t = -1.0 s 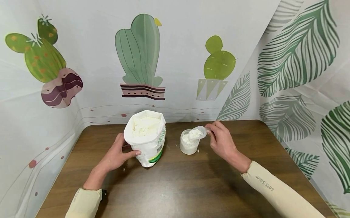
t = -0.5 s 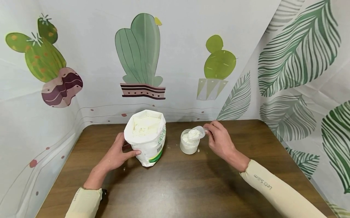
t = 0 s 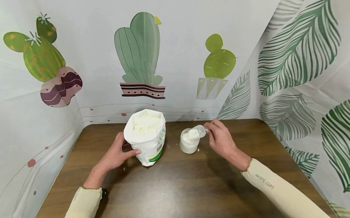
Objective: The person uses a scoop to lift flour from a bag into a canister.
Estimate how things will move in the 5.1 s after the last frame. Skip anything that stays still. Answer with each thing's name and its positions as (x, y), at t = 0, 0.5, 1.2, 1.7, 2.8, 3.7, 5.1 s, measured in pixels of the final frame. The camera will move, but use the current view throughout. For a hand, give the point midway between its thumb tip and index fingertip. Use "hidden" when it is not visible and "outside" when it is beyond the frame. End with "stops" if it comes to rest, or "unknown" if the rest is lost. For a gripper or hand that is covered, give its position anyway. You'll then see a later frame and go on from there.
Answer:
clear plastic scoop: (200, 132) (202, 131) (202, 131) (202, 130) (204, 128) (207, 129) (216, 134)
right hand: (207, 128) (210, 128) (211, 127) (209, 126) (214, 124) (219, 131) (226, 137)

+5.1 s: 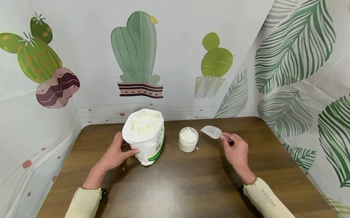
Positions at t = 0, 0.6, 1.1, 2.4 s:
clear plastic scoop: (214, 133) (211, 136) (210, 138) (210, 140)
right hand: (224, 135) (220, 138) (219, 143) (221, 146)

